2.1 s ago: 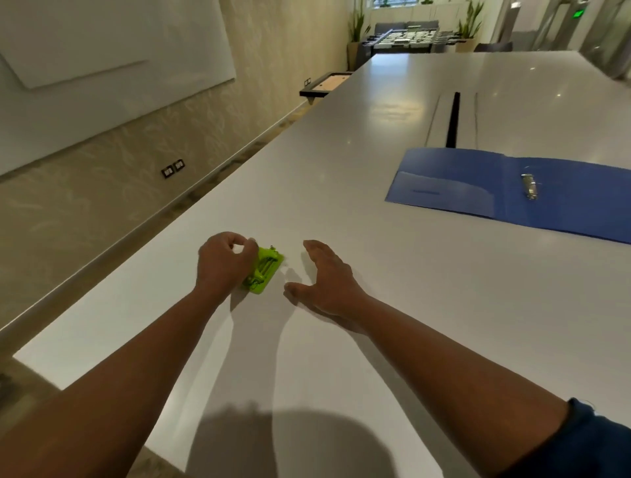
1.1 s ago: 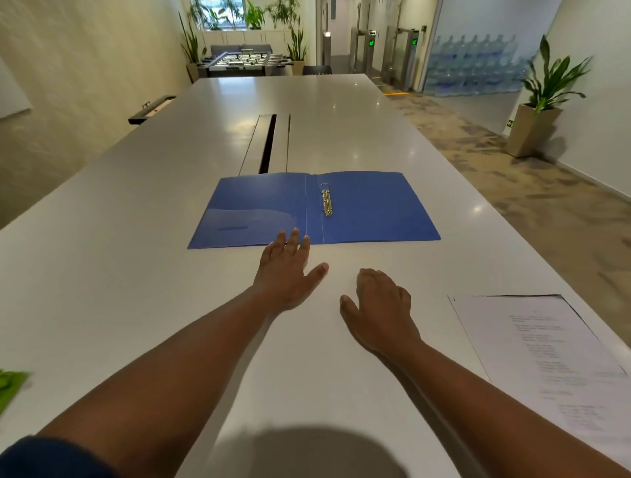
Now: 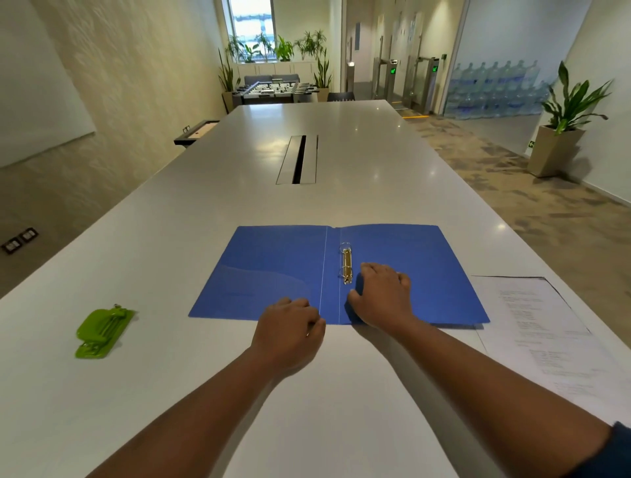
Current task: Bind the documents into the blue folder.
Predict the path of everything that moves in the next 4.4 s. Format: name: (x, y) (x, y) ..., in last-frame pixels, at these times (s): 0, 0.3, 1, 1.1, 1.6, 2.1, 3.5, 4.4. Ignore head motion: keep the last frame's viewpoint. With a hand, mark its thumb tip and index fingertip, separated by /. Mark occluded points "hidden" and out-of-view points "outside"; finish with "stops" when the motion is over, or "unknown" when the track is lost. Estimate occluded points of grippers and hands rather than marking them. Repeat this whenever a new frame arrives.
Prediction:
blue ring folder: (337, 273) (329, 305) (315, 349) stops
left hand: (320, 317)/(311, 330) (316, 364)/(293, 379) (339, 354)/(331, 320) (338, 354)/(329, 325) (336, 347)/(326, 335) (330, 345)/(323, 337) (351, 331)/(339, 296) (508, 365)/(490, 349)
right hand: (355, 289)/(361, 281) (341, 304)/(346, 309) (344, 342)/(343, 349) (346, 347)/(342, 352) (343, 347)/(345, 357) (344, 343)/(350, 346) (381, 338)/(368, 315) (566, 359)/(603, 357)

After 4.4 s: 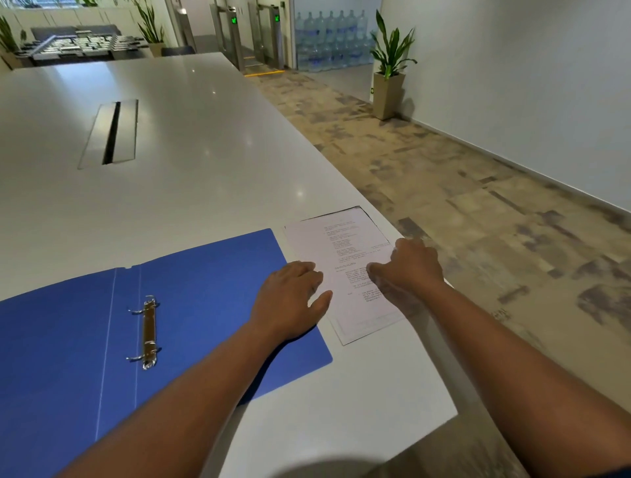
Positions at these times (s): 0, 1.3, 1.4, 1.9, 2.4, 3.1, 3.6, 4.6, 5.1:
stack of printed documents: (350, 268) (354, 259) (352, 248) (261, 189) (221, 217) (183, 291) (179, 286) (170, 286) (170, 287)
left hand: (325, 293)/(316, 284) (327, 292)/(315, 281) (327, 288)/(314, 270) (204, 210)/(212, 204) (165, 242)/(173, 229) (139, 331)/(136, 322) (144, 331)/(138, 321) (144, 336)/(143, 316) (144, 340)/(142, 317)
right hand: (369, 270)/(394, 259) (395, 246)/(392, 249) (394, 236)/(392, 241) (320, 216)/(312, 204) (273, 237)/(267, 227) (224, 270)/(218, 263) (222, 266)/(219, 258) stops

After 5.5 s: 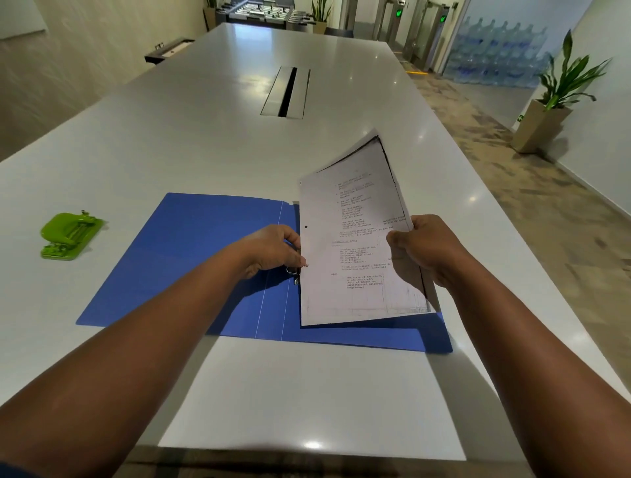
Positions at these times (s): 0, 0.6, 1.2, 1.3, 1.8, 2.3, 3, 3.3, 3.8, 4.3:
blue ring folder: (275, 268) (275, 268) (275, 268) (275, 268) (275, 268) (292, 262) (319, 234) (319, 232) (320, 232) (319, 240)
stack of printed documents: (358, 235) (358, 237) (360, 248) (356, 264) (380, 220) stops
left hand: (303, 267)/(302, 254) (301, 223)/(300, 228) (308, 232)/(303, 225) (305, 233)/(302, 224) (287, 265)/(290, 260) (304, 261)/(302, 261) (330, 230)/(325, 237) (327, 233)/(331, 228) (338, 238)/(337, 226) (356, 252)/(340, 223)
right hand: (390, 235)/(388, 228) (390, 235)/(387, 233) (393, 251)/(389, 245) (391, 260)/(389, 252) (310, 266)/(316, 266) (327, 251)/(320, 264) (345, 223)/(348, 237) (345, 229)/(346, 238) (359, 234)/(364, 229) (400, 252)/(440, 246)

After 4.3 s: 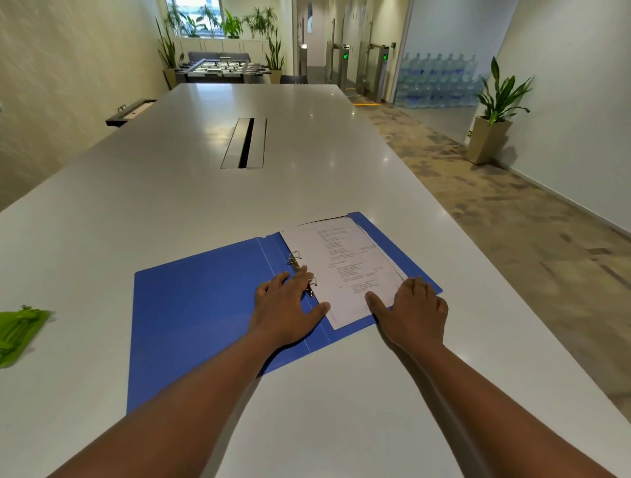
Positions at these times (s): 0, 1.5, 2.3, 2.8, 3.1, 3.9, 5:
stack of printed documents: (345, 266) (346, 267) (330, 266) (299, 271) (300, 276) (299, 275) (299, 280)
left hand: (327, 303)/(308, 272) (329, 303)/(307, 272) (291, 251)/(294, 265) (244, 255)/(246, 265) (230, 259)/(225, 273) (205, 265)/(185, 247) (213, 277)/(207, 289)
right hand: (372, 294)/(411, 280) (407, 274)/(413, 280) (341, 264)/(342, 257) (305, 279)/(303, 272) (380, 284)/(405, 284) (398, 250)/(396, 259) (331, 271)/(333, 258)

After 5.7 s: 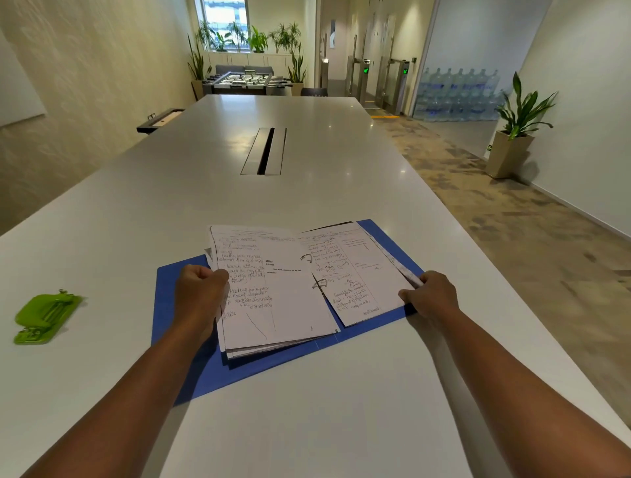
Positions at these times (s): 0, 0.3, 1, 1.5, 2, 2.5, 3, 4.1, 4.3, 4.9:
left hand: (221, 278)/(212, 277) (228, 276)/(210, 260) (231, 271)/(240, 272) (232, 256)/(235, 278) (223, 284)/(220, 290) (227, 292)/(202, 277) (226, 291)/(201, 277) (232, 270)/(237, 276) (224, 250)/(238, 282) (230, 281)/(225, 295)
right hand: (401, 293)/(415, 289) (410, 273)/(412, 282) (338, 238)/(329, 245) (260, 300)/(257, 306) (377, 279)/(389, 277) (394, 297)/(418, 290) (407, 274)/(417, 273) (298, 261)/(292, 260) (265, 280)/(263, 282) (375, 273)/(388, 267)

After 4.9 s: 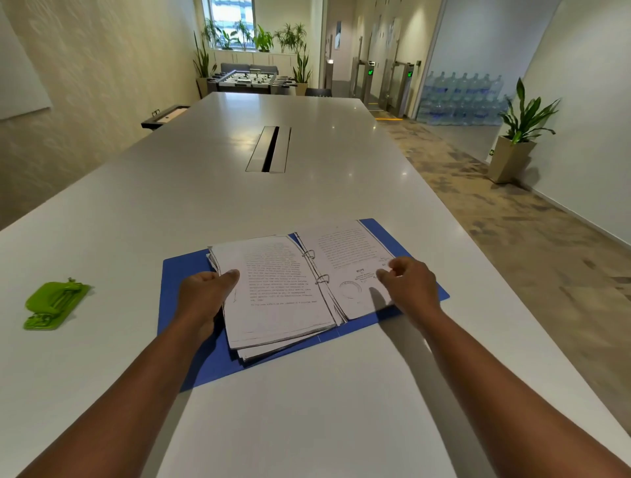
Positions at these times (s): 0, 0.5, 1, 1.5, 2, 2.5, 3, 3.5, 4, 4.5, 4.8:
stack of printed documents: (312, 278) (313, 279) (313, 277) (283, 292) (268, 286) (267, 283) (316, 255) (352, 244) (353, 241) (351, 236) (360, 258)
left hand: (236, 274)/(230, 287) (236, 287)/(217, 282) (234, 287)/(213, 278) (237, 294)/(234, 287) (232, 271)/(239, 277) (237, 275)/(237, 268) (280, 224)/(281, 223) (323, 278)/(317, 258) (324, 276)/(312, 257) (325, 277)/(314, 257) (328, 278)/(320, 261)
right hand: (377, 270)/(390, 265) (390, 298)/(417, 293) (401, 263)/(402, 267) (319, 248)/(314, 260) (260, 318)/(255, 315) (281, 336)/(279, 279) (349, 277)/(331, 258) (373, 271)/(377, 263) (376, 270)/(380, 263) (379, 265)/(380, 258) (379, 284)/(384, 268)

